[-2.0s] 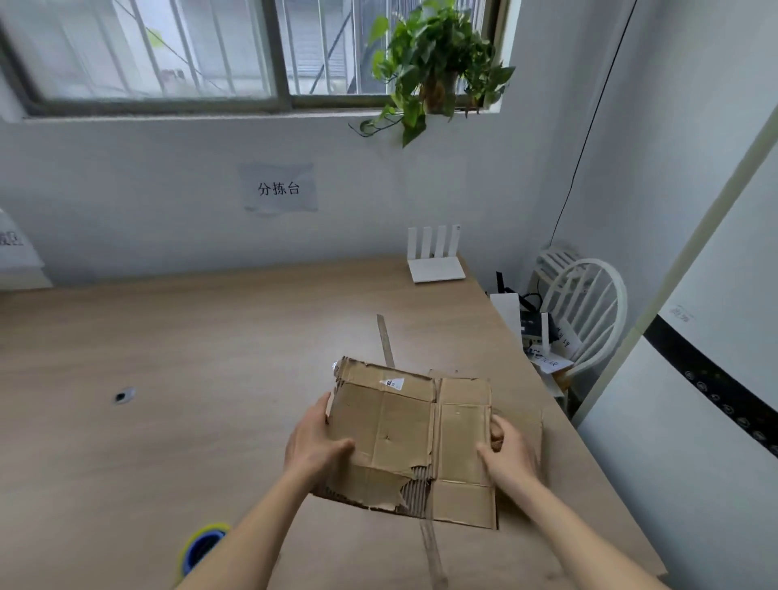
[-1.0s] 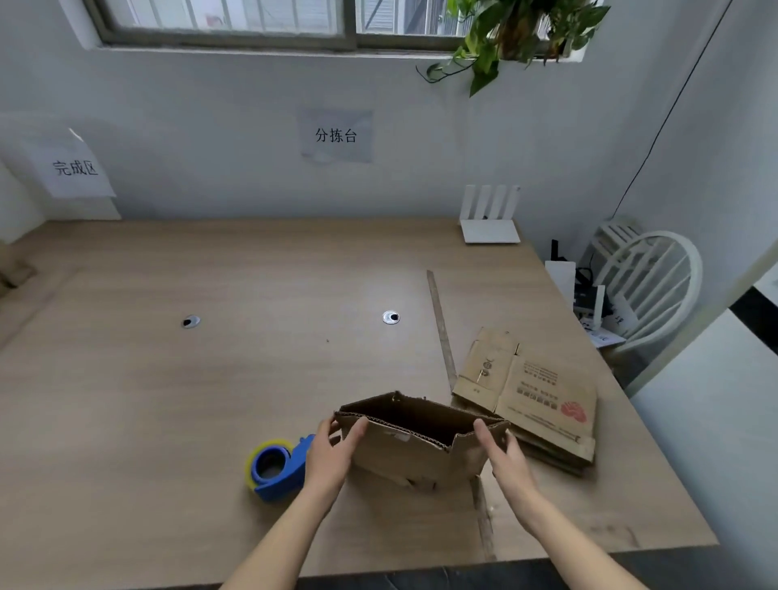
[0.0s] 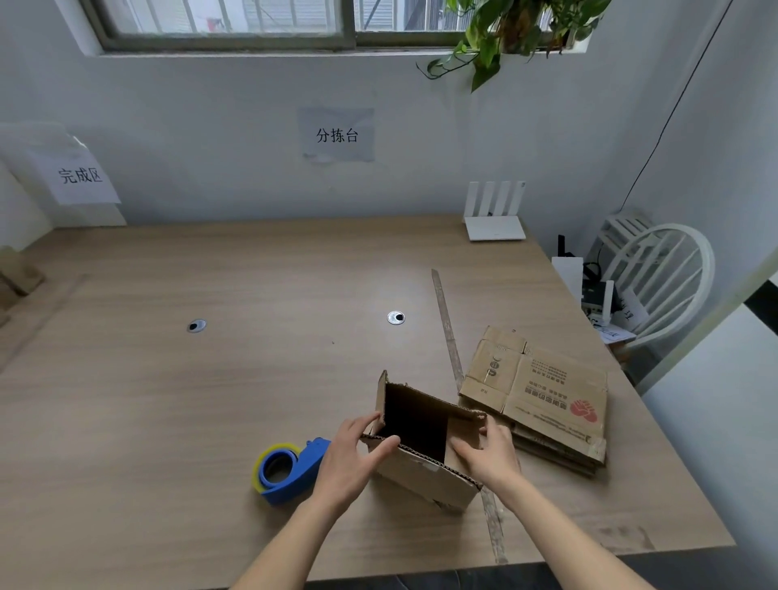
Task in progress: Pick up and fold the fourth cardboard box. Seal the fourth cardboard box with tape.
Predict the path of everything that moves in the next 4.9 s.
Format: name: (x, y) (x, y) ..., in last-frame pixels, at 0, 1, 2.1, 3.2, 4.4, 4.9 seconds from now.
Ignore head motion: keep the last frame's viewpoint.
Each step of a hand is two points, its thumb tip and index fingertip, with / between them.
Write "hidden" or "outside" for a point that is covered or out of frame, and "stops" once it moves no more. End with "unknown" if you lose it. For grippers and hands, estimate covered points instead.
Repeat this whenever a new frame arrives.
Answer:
worn brown cardboard box with white label: (425, 443) (418, 437) (409, 449) (399, 446) (435, 447) (435, 447)
blue tape dispenser with yellow tape roll: (289, 471) (289, 471) (289, 471) (295, 460) (426, 419) (424, 415)
left hand: (398, 436)/(383, 411) (397, 440)/(385, 431) (390, 471)/(369, 425) (332, 471)/(301, 434) (439, 413)/(430, 405) (435, 412)/(429, 403)
right hand: (450, 437)/(467, 419) (444, 431)/(469, 388) (438, 462)/(437, 426) (424, 449)/(426, 419) (448, 416)/(431, 413) (440, 421)/(423, 419)

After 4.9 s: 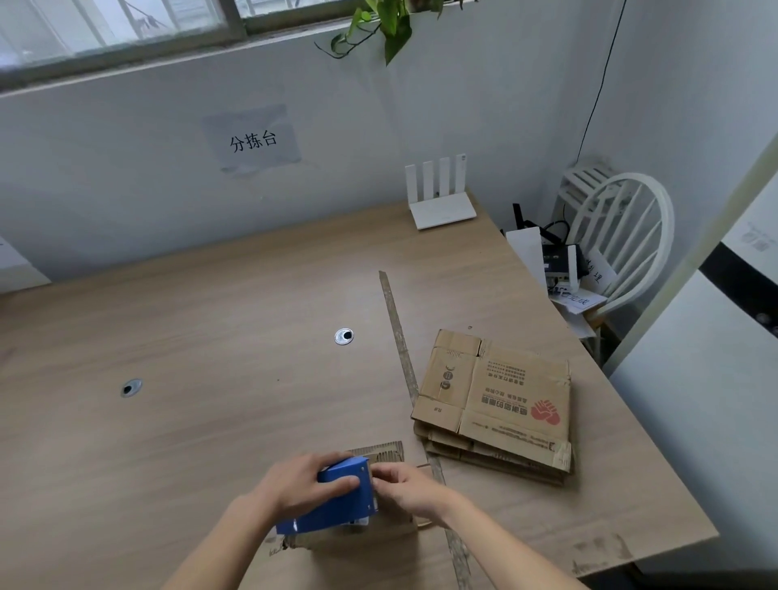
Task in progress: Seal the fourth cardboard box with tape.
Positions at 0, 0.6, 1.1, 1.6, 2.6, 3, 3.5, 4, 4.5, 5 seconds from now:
blue tape dispenser with yellow tape roll: (331, 498) (327, 503) (328, 510) (321, 491) (316, 488) (316, 489) (317, 489) (322, 488) (308, 495) (320, 501)
left hand: (358, 476)/(359, 457) (355, 484)/(362, 464) (348, 503)/(359, 469) (327, 530)/(340, 466) (323, 522)/(328, 482) (317, 509)/(299, 496) (320, 507)/(306, 495) (330, 499)/(337, 448) (311, 497)/(333, 452) (334, 491)/(337, 461)
right hand: (372, 477)/(356, 475) (365, 482)/(353, 467) (361, 493)/(348, 475) (355, 486)/(346, 475) (376, 471)/(374, 479) (376, 477)/(381, 472) (366, 473)/(358, 484) (368, 484)/(371, 485) (393, 482)/(390, 489) (407, 493)/(402, 503)

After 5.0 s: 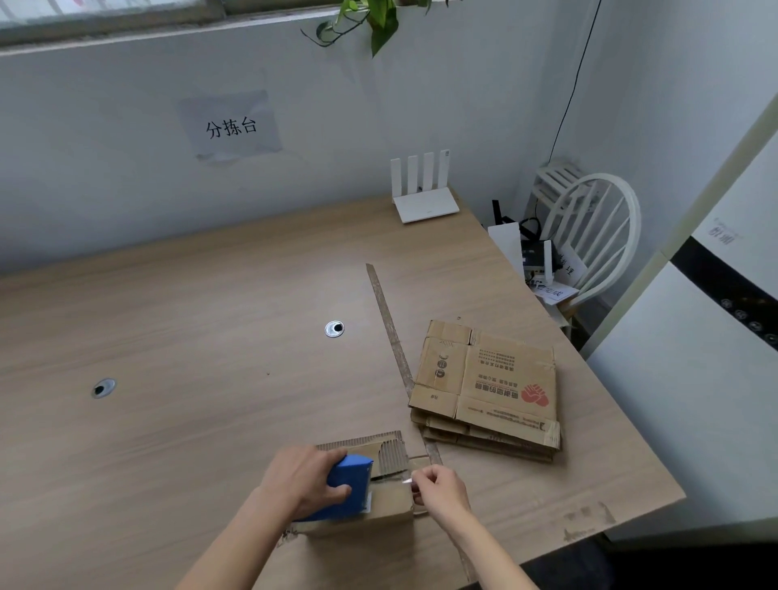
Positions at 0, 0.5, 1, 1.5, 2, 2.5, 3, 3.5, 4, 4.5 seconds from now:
worn brown cardboard box with white label: (374, 487) (374, 487) (368, 485) (349, 487) (341, 491) (338, 493) (339, 489) (338, 499) (336, 473) (321, 460)
blue tape dispenser with yellow tape roll: (336, 488) (337, 484) (333, 485) (245, 525) (223, 542) (207, 543) (242, 537) (233, 538) (203, 534) (191, 553)
left hand: (348, 478)/(345, 449) (350, 475)/(348, 449) (347, 475)/(351, 438) (271, 508)/(278, 474) (246, 524)/(256, 498) (232, 527)/(249, 506) (267, 517)/(262, 508) (270, 513)/(259, 512) (226, 535)/(219, 490) (295, 491)/(295, 456)
right hand: (415, 476)/(410, 486) (410, 468)/(411, 468) (396, 462)/(411, 449) (395, 456)/(406, 447) (389, 455)/(400, 446) (386, 456)/(397, 445) (385, 458)/(397, 447) (384, 465)/(397, 453) (376, 430)/(386, 417) (335, 470)/(358, 425)

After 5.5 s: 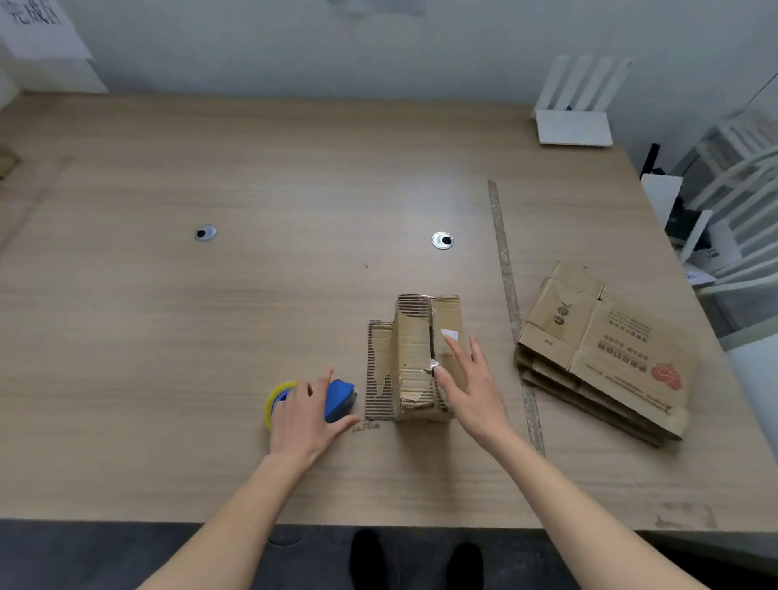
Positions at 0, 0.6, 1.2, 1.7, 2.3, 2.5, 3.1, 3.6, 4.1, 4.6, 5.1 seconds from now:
worn brown cardboard box with white label: (421, 359) (423, 356) (423, 356) (423, 356) (423, 356) (419, 347) (417, 350) (420, 354) (416, 349) (442, 360) (430, 357)
blue tape dispenser with yellow tape roll: (310, 404) (329, 348) (333, 382) (357, 398) (364, 395) (369, 394) (364, 398) (355, 394) (290, 388) (281, 392) (281, 392)
left hand: (358, 412)/(327, 365) (343, 375)/(354, 330) (368, 367)/(359, 344) (386, 384)/(371, 363) (389, 383)/(375, 362) (394, 384)/(381, 363) (392, 392)/(365, 379) (387, 380)/(363, 374) (311, 393)/(307, 357) (413, 380)/(415, 331) (422, 391)/(419, 348)
right hand: (435, 367)/(444, 331) (374, 349)/(369, 319) (466, 371)/(466, 377) (491, 402)/(489, 407) (461, 389)/(496, 375) (422, 376)/(464, 353) (422, 380)/(465, 351) (425, 381)/(463, 349) (415, 400)/(455, 333) (478, 374)/(478, 334) (430, 372)/(428, 333)

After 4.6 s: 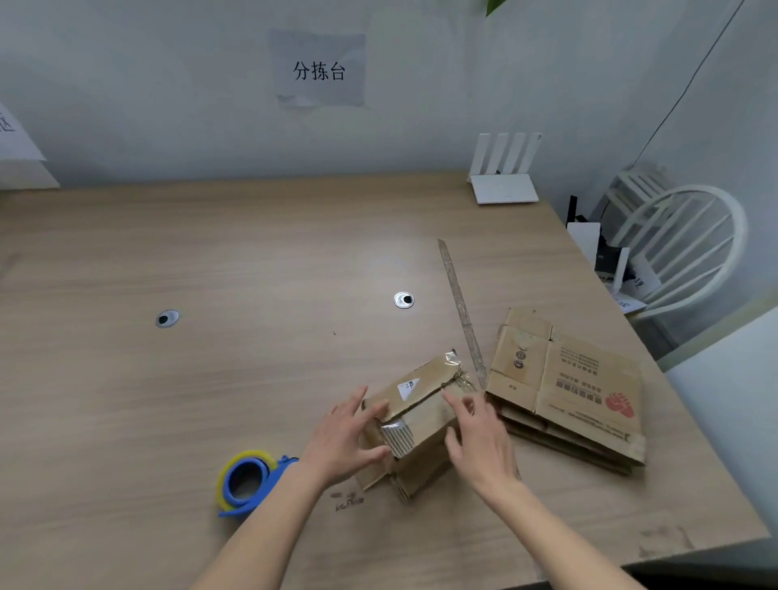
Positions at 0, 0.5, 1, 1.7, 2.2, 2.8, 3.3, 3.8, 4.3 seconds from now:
worn brown cardboard box with white label: (416, 423) (404, 421) (398, 425) (402, 424) (402, 424) (402, 424) (401, 421) (391, 421) (389, 424)
blue tape dispenser with yellow tape roll: (255, 483) (255, 483) (259, 483) (300, 440) (333, 444) (335, 455) (338, 459) (317, 466) (301, 464)
left hand: (391, 448)/(387, 397) (400, 458)/(393, 413) (321, 467)/(296, 425) (318, 450)/(313, 413) (354, 431)/(347, 398) (364, 439)/(353, 418) (363, 444)/(356, 420) (354, 451)/(336, 442) (330, 464)/(319, 428)
right hand: (451, 432)/(445, 392) (406, 436)/(400, 396) (416, 430)/(402, 386) (342, 425)/(339, 391) (401, 420)/(399, 422) (441, 448)/(439, 449) (392, 441)/(441, 402) (386, 443)/(433, 398) (360, 461)/(430, 404)

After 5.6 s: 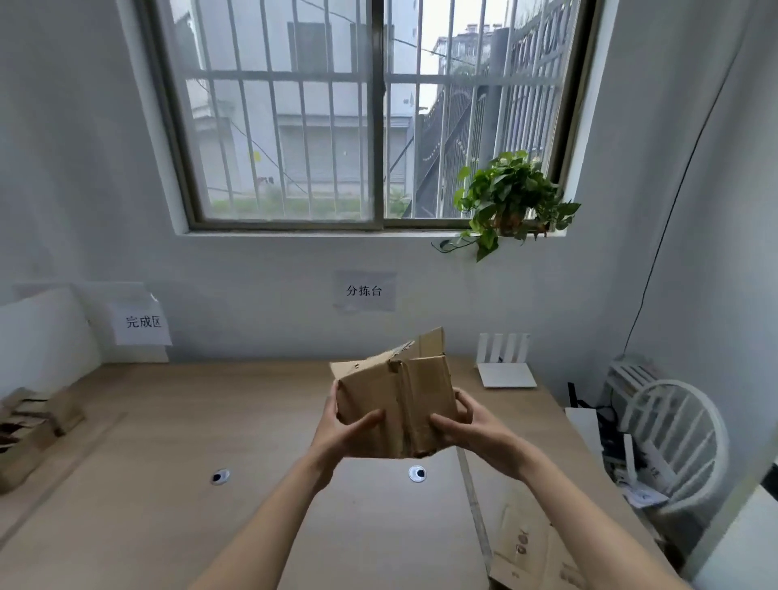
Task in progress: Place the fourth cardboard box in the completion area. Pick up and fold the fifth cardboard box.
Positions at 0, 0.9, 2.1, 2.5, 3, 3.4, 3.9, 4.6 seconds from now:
worn brown cardboard box with white label: (394, 401) (15, 515) outside outside outside outside hidden hidden
left hand: (387, 417)/(352, 379) outside outside outside outside outside (14, 406)/(61, 357) (378, 506)/(401, 442)
right hand: (432, 427)/(434, 393) (64, 532)/(98, 446) outside outside outside outside (22, 420)/(89, 381) (424, 571)/(501, 549)

